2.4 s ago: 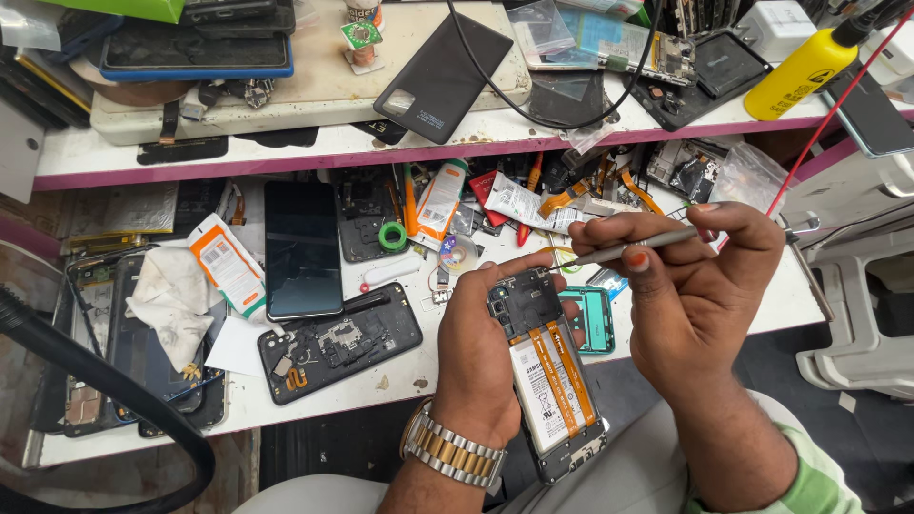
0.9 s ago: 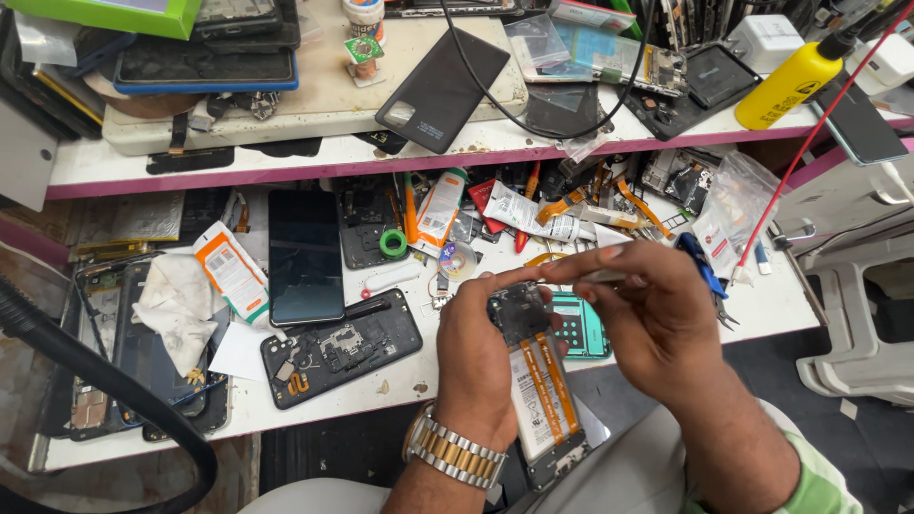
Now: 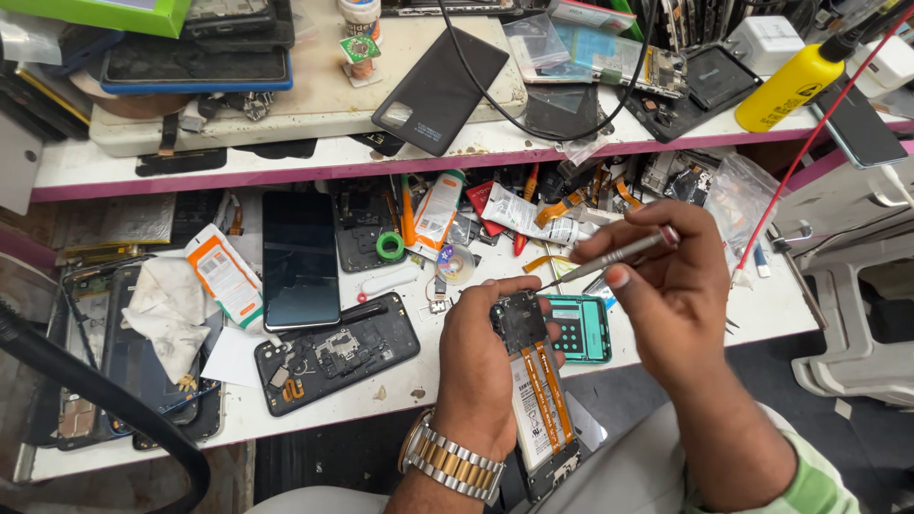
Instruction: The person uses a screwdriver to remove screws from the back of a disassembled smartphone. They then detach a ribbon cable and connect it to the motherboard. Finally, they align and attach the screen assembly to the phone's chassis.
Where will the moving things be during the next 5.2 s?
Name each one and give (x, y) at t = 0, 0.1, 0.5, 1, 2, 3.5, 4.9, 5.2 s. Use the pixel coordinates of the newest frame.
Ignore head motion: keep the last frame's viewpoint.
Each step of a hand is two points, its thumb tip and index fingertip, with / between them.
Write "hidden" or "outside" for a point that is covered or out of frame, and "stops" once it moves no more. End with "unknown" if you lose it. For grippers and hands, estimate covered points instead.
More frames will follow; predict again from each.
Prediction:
opened smartphone with exposed battery: (537, 394) (536, 394) (537, 396) (536, 386) (534, 373) (518, 368) (553, 392) (552, 393)
silver screwdriver with red cap: (611, 258) (613, 265) (616, 259) (616, 260) (576, 285) (572, 285) (630, 272) (623, 284)
black motherboard cover plate: (518, 320) (518, 321) (518, 322) (518, 321) (527, 324) (508, 306) (539, 329) (542, 332)
left hand: (485, 286)/(540, 283) (485, 285)/(541, 282) (485, 286)/(541, 286) (483, 289)/(535, 285) (506, 287)/(535, 294) (476, 274)/(506, 278) (489, 294)/(548, 288) (493, 285)/(560, 295)
right hand: (610, 271)/(639, 219) (604, 271)/(636, 225) (593, 274)/(642, 205) (592, 274)/(642, 198) (550, 308)/(578, 204) (569, 311)/(569, 237) (641, 287)/(689, 254) (620, 298)/(653, 236)

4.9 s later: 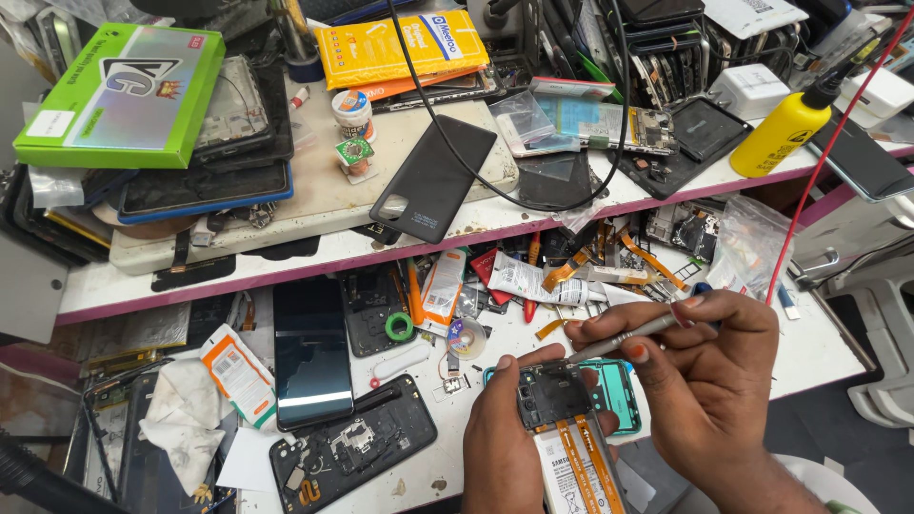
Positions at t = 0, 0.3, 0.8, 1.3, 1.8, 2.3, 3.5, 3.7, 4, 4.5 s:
silver screwdriver with red cap: (628, 334) (625, 345) (621, 349) (612, 355) (623, 343) (617, 346) (619, 343) (618, 341) (621, 335) (621, 332)
right hand: (641, 348)/(681, 312) (625, 358)/(646, 295) (608, 373)/(643, 313) (623, 378)/(632, 338) (624, 382)/(652, 321) (614, 376)/(643, 314) (606, 362)/(634, 314) (599, 355)/(635, 301) (610, 356)/(635, 291) (612, 355)/(649, 267)

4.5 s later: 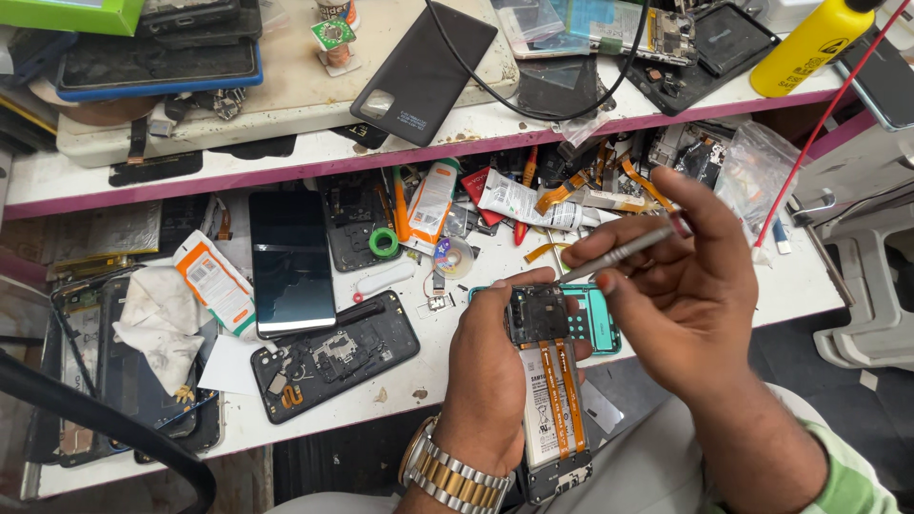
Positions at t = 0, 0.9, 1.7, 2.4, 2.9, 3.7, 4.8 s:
silver screwdriver with red cap: (623, 253) (630, 247) (627, 253) (611, 260) (608, 261) (599, 259) (619, 250)
right hand: (609, 278)/(666, 181) (612, 266)/(675, 194) (600, 274)/(670, 213) (610, 286)/(647, 241) (599, 277)/(640, 225) (598, 281)/(627, 230) (607, 268)/(652, 199)

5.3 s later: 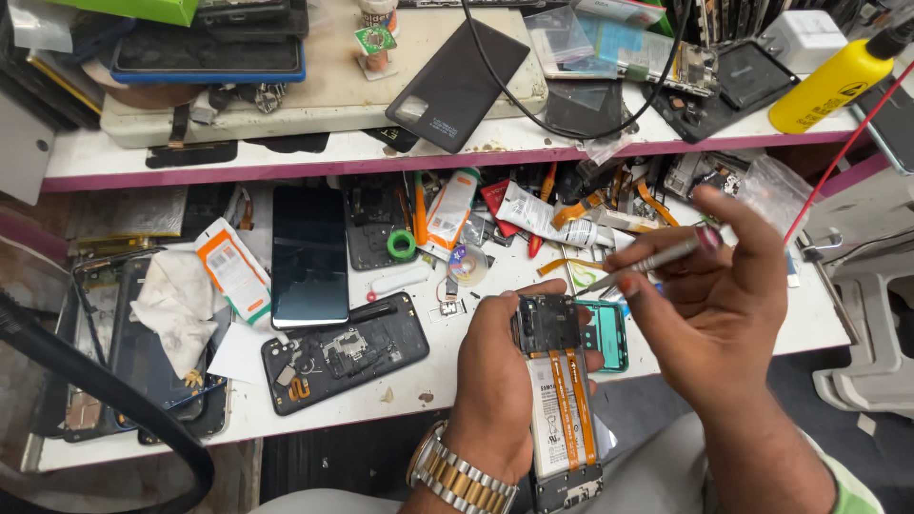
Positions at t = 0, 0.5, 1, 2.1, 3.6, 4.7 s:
silver screwdriver with red cap: (647, 264) (652, 257) (635, 264) (608, 286) (626, 270) (628, 264)
left hand: (505, 293)/(567, 280) (503, 283)/(570, 278) (512, 288)/(579, 284) (515, 298)/(571, 307) (516, 296)/(576, 299) (526, 295)/(583, 297)
right hand: (628, 278)/(703, 194) (637, 269)/(709, 210) (626, 277)/(685, 225) (602, 305)/(631, 264) (616, 293)/(655, 236) (612, 284)/(675, 207)

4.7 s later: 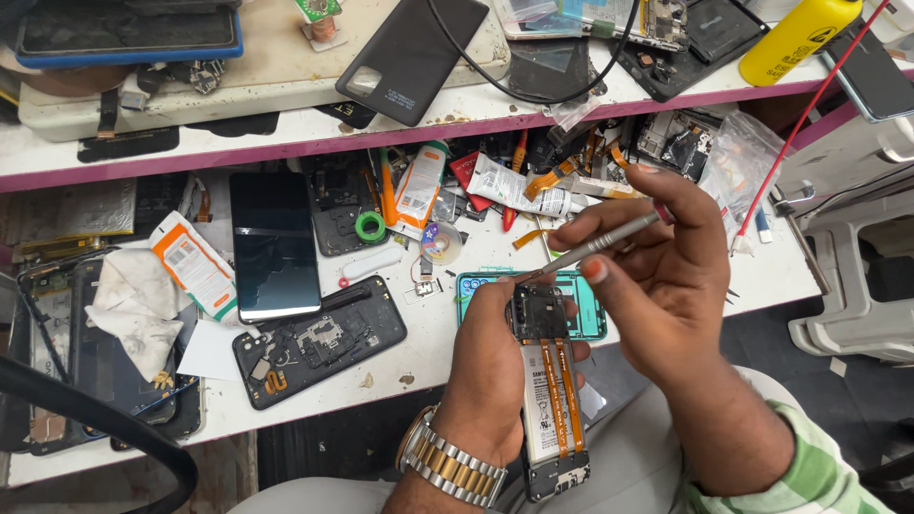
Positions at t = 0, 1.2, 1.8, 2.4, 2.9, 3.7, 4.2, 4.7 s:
opened smartphone with exposed battery: (550, 390) (553, 391) (554, 387) (503, 356) (526, 349) (523, 340) (526, 340) (532, 339)
silver screwdriver with red cap: (600, 244) (549, 252) (561, 265) (589, 257) (546, 240) (568, 288) (552, 280) (563, 280)
left hand: (501, 283)/(560, 280) (513, 280)/(563, 291) (501, 277)/(562, 288) (440, 258)/(493, 241) (454, 255)/(528, 235) (454, 242)/(523, 233) (463, 240)/(529, 240) (475, 246)/(535, 230)
right hand: (585, 265)/(642, 181) (544, 290)/(533, 280) (544, 287)/(537, 277) (563, 269)/(564, 260) (553, 294)/(548, 279) (539, 313)/(531, 295) (525, 307)/(516, 289) (529, 308)/(529, 295)

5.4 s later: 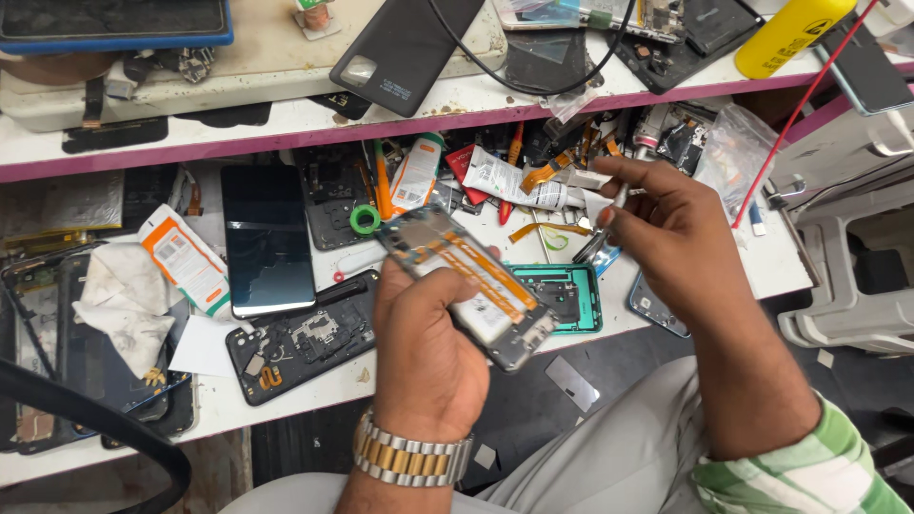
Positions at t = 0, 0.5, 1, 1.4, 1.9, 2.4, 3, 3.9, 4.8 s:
opened smartphone with exposed battery: (467, 283) (449, 282) (472, 277) (477, 271) (460, 284) (425, 272) (445, 278) (526, 301) (558, 383)
silver screwdriver with red cap: (607, 224) (601, 196) stops
loose orange ribbon cable: (540, 224) (545, 229) (565, 208) (528, 264) (486, 277) (461, 278) (701, 70) outside (761, 183)
phone screen assembly: hidden hidden hidden hidden hidden hidden hidden outside (464, 255)
left hand: (466, 283)/(451, 232) (458, 281)/(419, 225) (484, 289)/(417, 207) (518, 244)/(519, 247) (450, 255)/(455, 268) (423, 249)/(425, 269) (419, 252)/(438, 252) (480, 234)/(537, 256) (494, 278)/(518, 257)
right hand: (604, 218)/(598, 171) (581, 229)/(580, 213) (577, 229)/(571, 230) (548, 276)/(533, 276) (537, 295)/(524, 260) (514, 296)/(508, 265) (673, 157)/(659, 154) outside (711, 300)/(705, 251)

